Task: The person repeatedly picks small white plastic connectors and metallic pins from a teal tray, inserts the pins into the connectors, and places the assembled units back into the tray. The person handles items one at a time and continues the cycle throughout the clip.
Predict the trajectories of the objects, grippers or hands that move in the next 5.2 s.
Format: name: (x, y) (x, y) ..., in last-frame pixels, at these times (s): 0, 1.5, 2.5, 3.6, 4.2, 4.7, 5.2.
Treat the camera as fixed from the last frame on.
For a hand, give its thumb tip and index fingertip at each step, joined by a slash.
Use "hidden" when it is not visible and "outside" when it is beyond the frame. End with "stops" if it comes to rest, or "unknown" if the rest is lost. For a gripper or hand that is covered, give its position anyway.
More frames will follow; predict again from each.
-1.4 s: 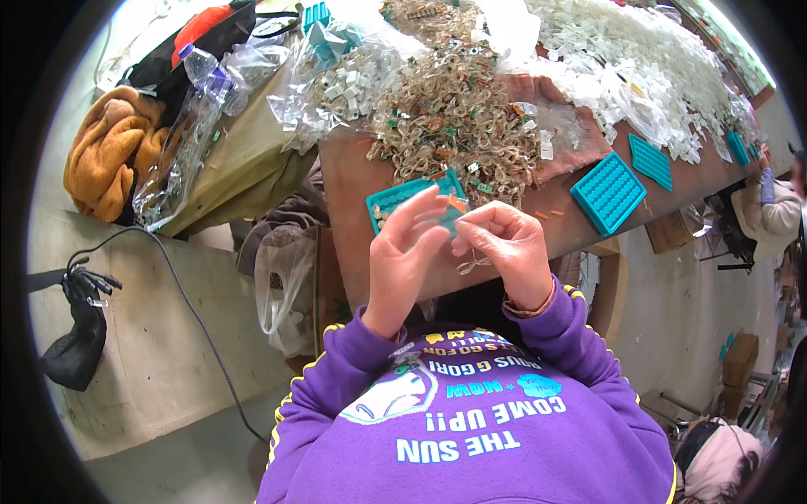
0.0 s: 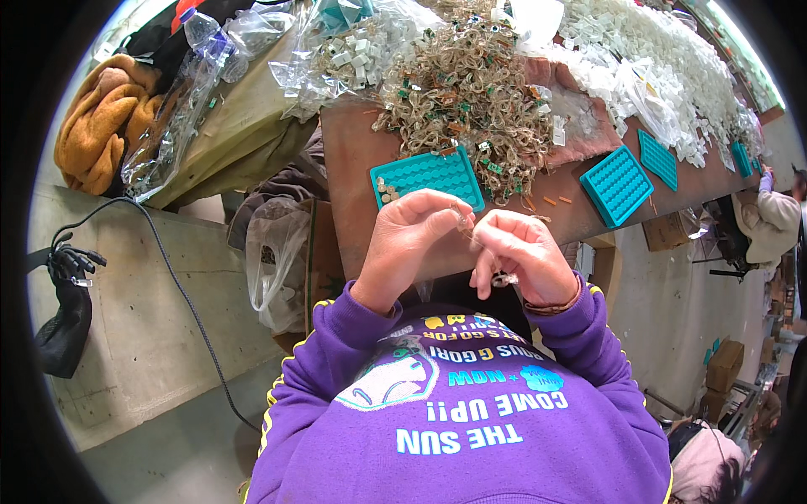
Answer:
coiled LED wire with small circuit board: (493, 270) (475, 245) (568, 250) (462, 270) (436, 329) hidden hidden
small white hinged plastic case: hidden hidden hidden (426, 209) (457, 247) (437, 219) (430, 221)
left hand: (455, 213)/(466, 212) (460, 230)/(470, 235) (552, 133)/(553, 135) (422, 224)/(418, 216) (448, 267)/(442, 252) (441, 237)/(429, 230) (432, 236)/(422, 233)
right hand: (486, 228)/(477, 242) (487, 252)/(482, 243) (565, 260)/(571, 252) (452, 228)/(444, 227) (457, 265)/(443, 247) (457, 251)/(457, 245) (454, 252)/(459, 248)

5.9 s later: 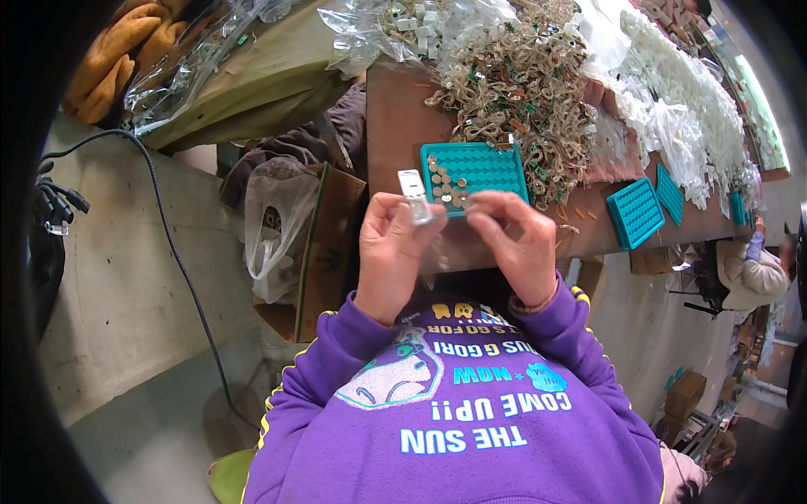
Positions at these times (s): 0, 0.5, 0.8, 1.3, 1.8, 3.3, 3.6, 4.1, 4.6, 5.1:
coiled LED wire with small circuit board: (436, 257) (424, 277) (419, 281) (427, 264) (421, 270) (430, 255) (430, 264) (429, 280) (479, 292) (497, 288)
small white hinged plastic case: (415, 197) (422, 183) (423, 180) (429, 180) (432, 187) (431, 186) (428, 186) (446, 201) (496, 226) (518, 229)
small silver button cell: hidden hidden hidden (430, 191) (429, 195) (431, 195) (426, 196) (444, 214) hidden hidden
left hand: (404, 205)/(410, 204) (406, 192)/(417, 190) (407, 189)/(419, 186) (417, 192)/(425, 187) (417, 198)/(426, 190) (416, 198)/(422, 194) (412, 198)/(421, 195) (427, 208)/(437, 200) (477, 211)/(509, 208) (511, 234)/(525, 221)
right hand: (475, 215)/(477, 200) (463, 174)/(463, 166) (438, 158)/(436, 151) (441, 196)/(442, 187) (447, 205)/(441, 192) (443, 199)/(446, 189) (446, 206)/(440, 193) (465, 198)/(461, 172) (502, 240)/(503, 217) (515, 246)/(529, 231)

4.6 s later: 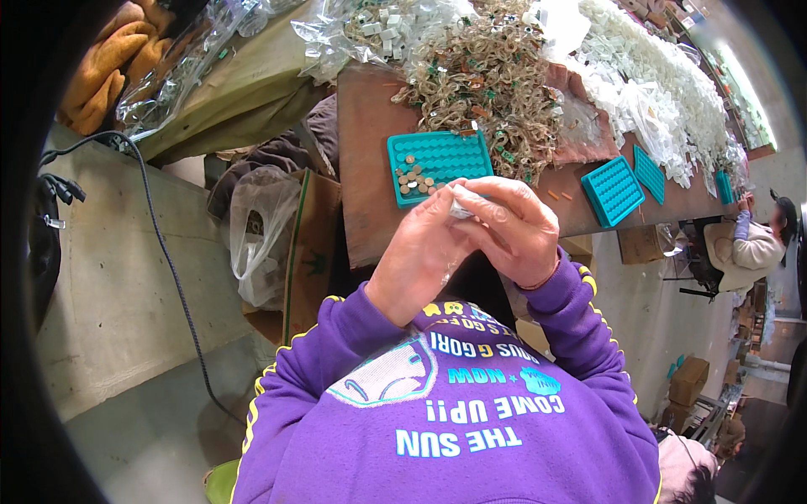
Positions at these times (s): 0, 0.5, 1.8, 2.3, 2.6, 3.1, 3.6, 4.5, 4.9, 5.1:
coiled LED wire with small circuit board: (448, 271) (466, 267) (495, 265) (503, 248) (493, 236) (480, 172) (477, 197) (470, 206) stops
small white hinged plastic case: (459, 204) (482, 207) (505, 209) (515, 204) (506, 194) (481, 126) (495, 146) (504, 166) stops
left hand: (440, 191)/(473, 187) (476, 211)/(491, 200) (489, 197)/(513, 197) (501, 196)/(513, 186) (491, 192)/(500, 176) (467, 125)/(475, 109) (474, 137)/(493, 129) (499, 155)/(514, 151) (495, 151)/(509, 145) (494, 150)/(508, 146)
right hand: (467, 219)/(463, 192) (481, 224)/(493, 206) (507, 218)/(511, 194) (511, 215)/(516, 192) (555, 201)/(565, 178) (579, 157)/(581, 152) (565, 154)/(560, 154) (524, 165)/(522, 158) (521, 158)/(523, 149) (523, 159)/(526, 150)

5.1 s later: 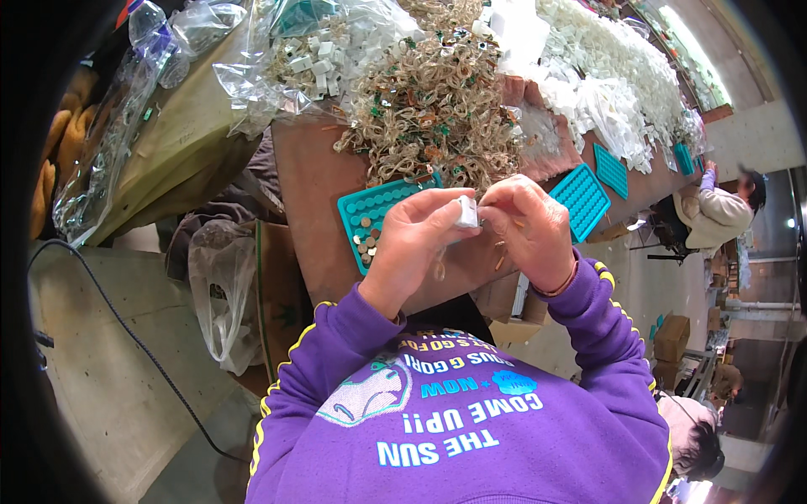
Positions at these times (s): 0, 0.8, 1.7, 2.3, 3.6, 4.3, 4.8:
coiled LED wire with small circuit board: hidden hidden hidden hidden (492, 219) (506, 262) (493, 275)
left hand: (456, 203)/(470, 191) (468, 210)/(483, 201) (362, 89)/(359, 74) (351, 68)/(349, 60) (455, 237)/(459, 221) (463, 248)/(479, 238) (452, 268)/(457, 253)
right hand: (488, 208)/(492, 200) (493, 221)/(495, 219) (534, 272)/(532, 270) (511, 282)/(509, 280) (488, 233)/(494, 207) (519, 253)/(495, 240) (504, 272)/(484, 252)

